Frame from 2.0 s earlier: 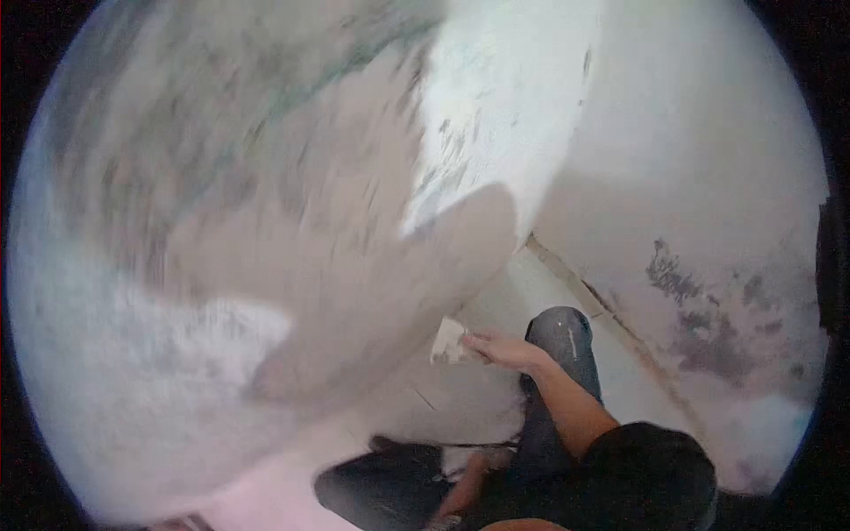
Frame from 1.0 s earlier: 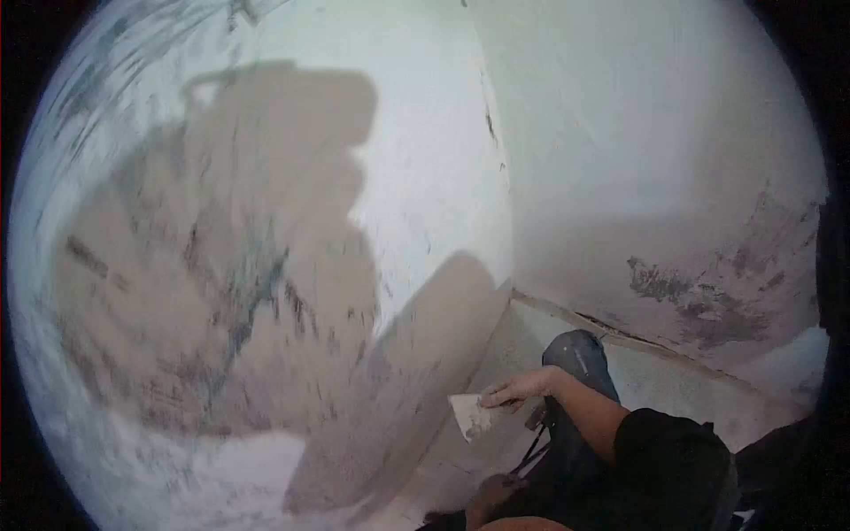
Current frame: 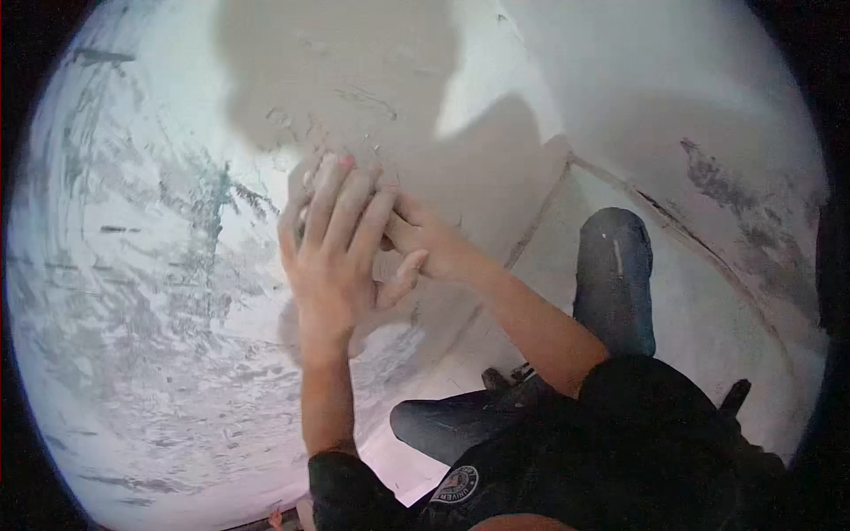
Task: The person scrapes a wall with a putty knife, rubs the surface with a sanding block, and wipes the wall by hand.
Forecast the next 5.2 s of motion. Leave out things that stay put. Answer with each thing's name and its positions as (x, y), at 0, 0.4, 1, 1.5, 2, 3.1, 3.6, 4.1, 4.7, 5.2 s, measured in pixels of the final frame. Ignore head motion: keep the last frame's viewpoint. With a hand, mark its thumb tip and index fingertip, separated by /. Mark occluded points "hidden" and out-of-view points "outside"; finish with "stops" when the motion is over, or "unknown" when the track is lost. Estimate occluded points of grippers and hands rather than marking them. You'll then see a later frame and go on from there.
paint-stained putty knife: (319, 186) (313, 161) (308, 157) (305, 152) (305, 153) (287, 220) (287, 205) (346, 261) (413, 320) (406, 403)
left hand: (421, 244)/(385, 188) (405, 235)/(360, 169) (394, 218)/(349, 172) (392, 207)/(347, 162) (401, 208)/(353, 156) (379, 260)/(321, 202) (370, 262)/(314, 201) (364, 233)/(305, 195) (355, 371)/(302, 335) (412, 440)/(359, 423)
right hand: (369, 199)/(351, 209) (339, 205)/(347, 209) (331, 201)/(331, 206) (332, 201)/(337, 203) (344, 182)/(342, 189) (321, 231)/(324, 208) (327, 211)/(331, 197) (297, 210)/(304, 181) (412, 317)/(424, 310) (425, 397)/(431, 381)

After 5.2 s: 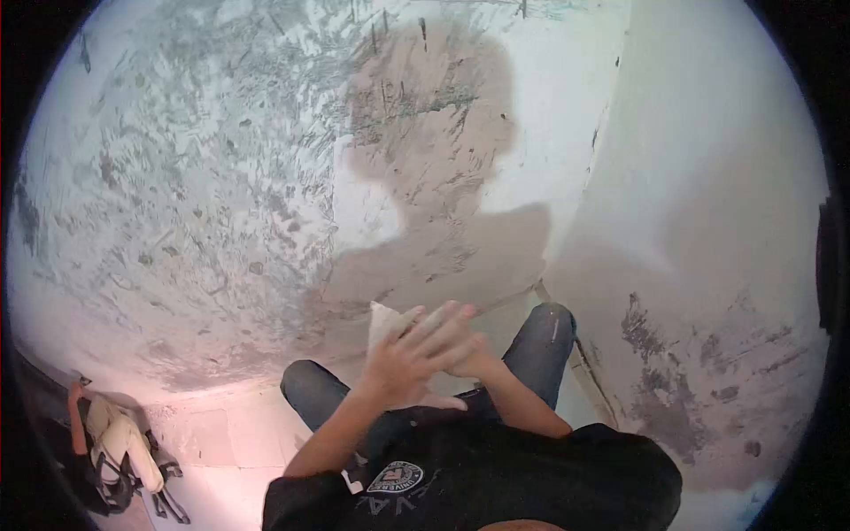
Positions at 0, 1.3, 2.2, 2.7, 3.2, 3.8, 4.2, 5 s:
paint-stained putty knife: (389, 329) (462, 124) (479, 138) (484, 124) (480, 117) (476, 113) (480, 227) (473, 276)
left hand: (414, 343)/(394, 296) (481, 175)/(501, 156) (489, 183)/(511, 168) (493, 179)/(517, 159) (489, 179)/(514, 155) (487, 164)/(511, 144) (448, 227)/(453, 196) (444, 280)/(470, 269)
right hand: (420, 326)/(419, 324) (478, 161)/(471, 159) (486, 171)/(476, 166) (490, 164)/(481, 157) (489, 158)/(480, 153) (483, 148)/(475, 142) (489, 221)/(483, 237) (466, 279)/(462, 274)

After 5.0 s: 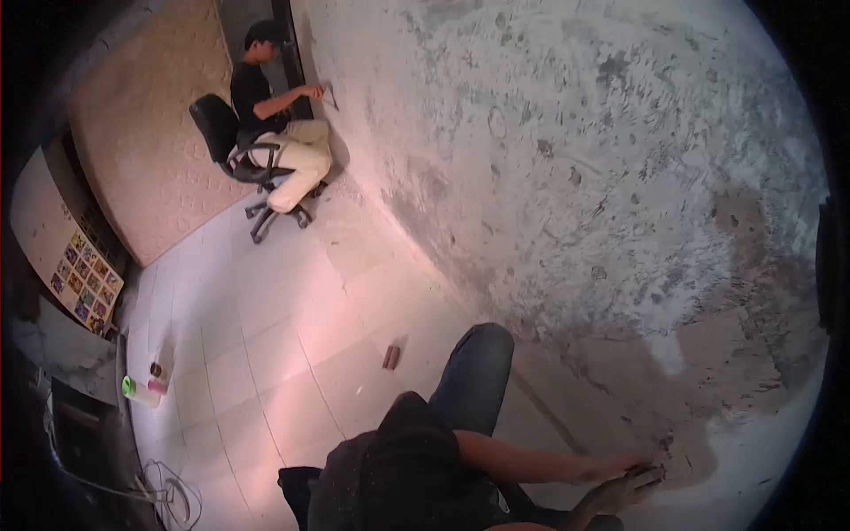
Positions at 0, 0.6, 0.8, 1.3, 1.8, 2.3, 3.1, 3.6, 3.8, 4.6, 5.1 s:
paint-stained putty knife: (651, 469) (624, 385) (639, 460) (690, 460) (718, 420) (738, 414) (577, 453) (577, 453) (578, 460) (617, 462) (617, 461)
left hand: (646, 450)/(653, 461) (616, 375)/(648, 384) (640, 452)/(653, 453) (682, 496)/(707, 490) (690, 446)/(700, 460) (700, 454)/(714, 460) (570, 456)/(598, 446) (558, 454)/(584, 440) (557, 454)/(582, 440) (600, 462)/(626, 444) (600, 456)/(624, 438)
right hand: (650, 466)/(646, 456) (664, 525)/(679, 485) (631, 496)/(636, 467) (676, 476)/(668, 464) (693, 436)/(693, 428) (703, 437)/(705, 429) (575, 460)/(566, 461) (577, 459)/(567, 464) (577, 462)/(567, 467) (608, 478)/(603, 477) (615, 471)/(614, 468)

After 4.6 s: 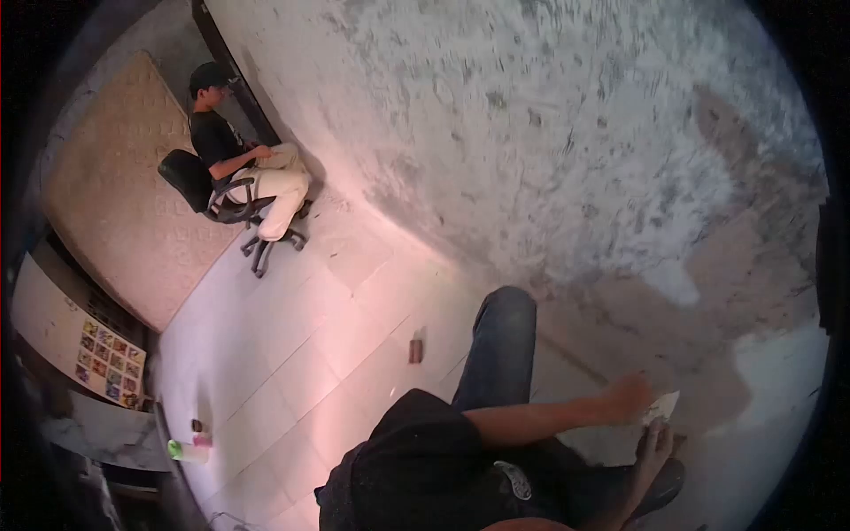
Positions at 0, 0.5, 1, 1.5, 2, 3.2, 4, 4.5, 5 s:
paint-stained putty knife: (660, 410) (661, 408) (740, 395) (766, 348) (782, 340) (795, 334) stops
left hand: (643, 414)/(666, 389) (641, 407)/(663, 382) (713, 426)/(727, 426) (753, 391)/(759, 394) (764, 381)/(770, 390) (773, 380)/(778, 382) (777, 379)/(783, 387) (774, 374)/(779, 378) (776, 377)/(778, 377)
right hand: (654, 429)/(649, 429) (660, 419)/(660, 415) (721, 416)/(722, 410) (746, 377)/(752, 370) (762, 371)/(761, 364) (769, 361)/(765, 356) (779, 361)/(774, 353) (775, 359)/(768, 352) (769, 360)/(765, 354)

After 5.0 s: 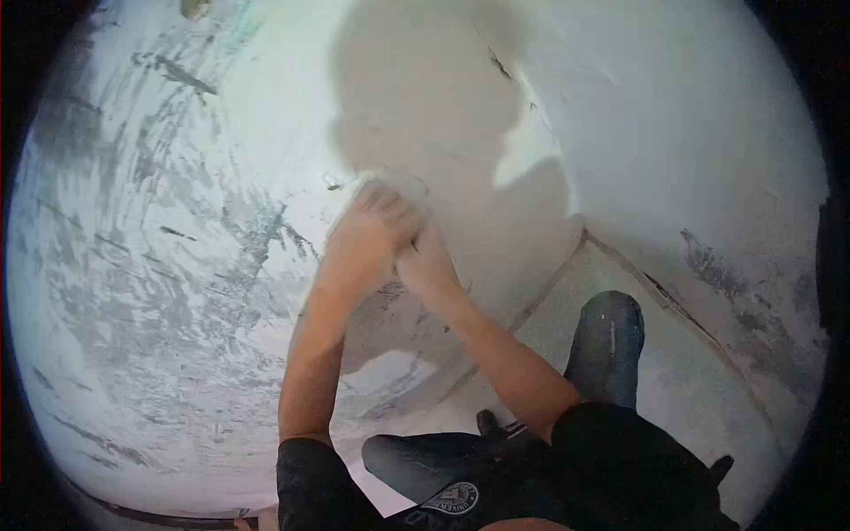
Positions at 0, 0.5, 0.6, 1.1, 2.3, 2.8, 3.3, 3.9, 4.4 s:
paint-stained putty knife: (367, 192) (361, 194) (360, 188) (561, 283) (516, 297) (425, 306) (434, 296) (469, 259) (467, 243)
left hand: (409, 230)/(418, 213) (407, 227)/(416, 206) (402, 235)/(414, 206) (438, 248)/(393, 209) (437, 363)/(435, 348) (432, 316)/(426, 295) (435, 301)/(449, 305) (464, 260)/(466, 268) (463, 248)/(470, 252)
right hand: (396, 237)/(398, 233) (395, 224)/(397, 221) (397, 227)/(401, 235) (569, 286)/(556, 290) (516, 311)/(519, 303) (435, 332)/(443, 320) (449, 336)/(457, 312) (475, 258)/(458, 262) (472, 248)/(459, 248)

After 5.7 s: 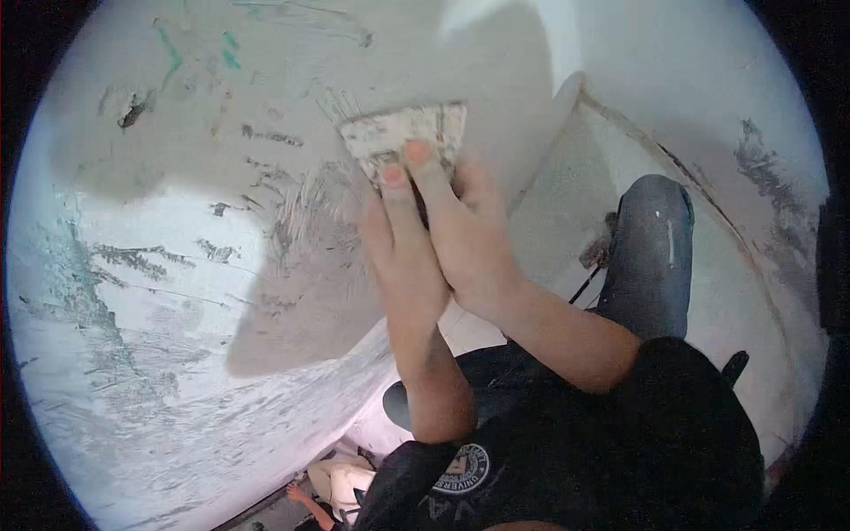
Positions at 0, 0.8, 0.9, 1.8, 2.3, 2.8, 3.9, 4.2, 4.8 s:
paint-stained putty knife: (408, 149) (402, 137) (396, 144) (387, 111) (396, 109) (390, 105) (478, 328) (444, 365) (294, 223)
left hand: (376, 160)/(407, 152) (386, 153)/(399, 150) (382, 152)/(392, 151) (367, 143)/(407, 144) (376, 141)/(404, 130) (369, 149)/(408, 148) (483, 337)/(498, 329) (449, 377)/(451, 352) (446, 463)/(401, 431)
right hand: (409, 141)/(388, 177) (411, 136)/(393, 168) (405, 132)/(388, 171) (405, 123)/(380, 161) (405, 120)/(388, 154) (408, 118)/(389, 157) (485, 318)/(499, 262) (448, 401)/(461, 338) (283, 273)/(329, 135)

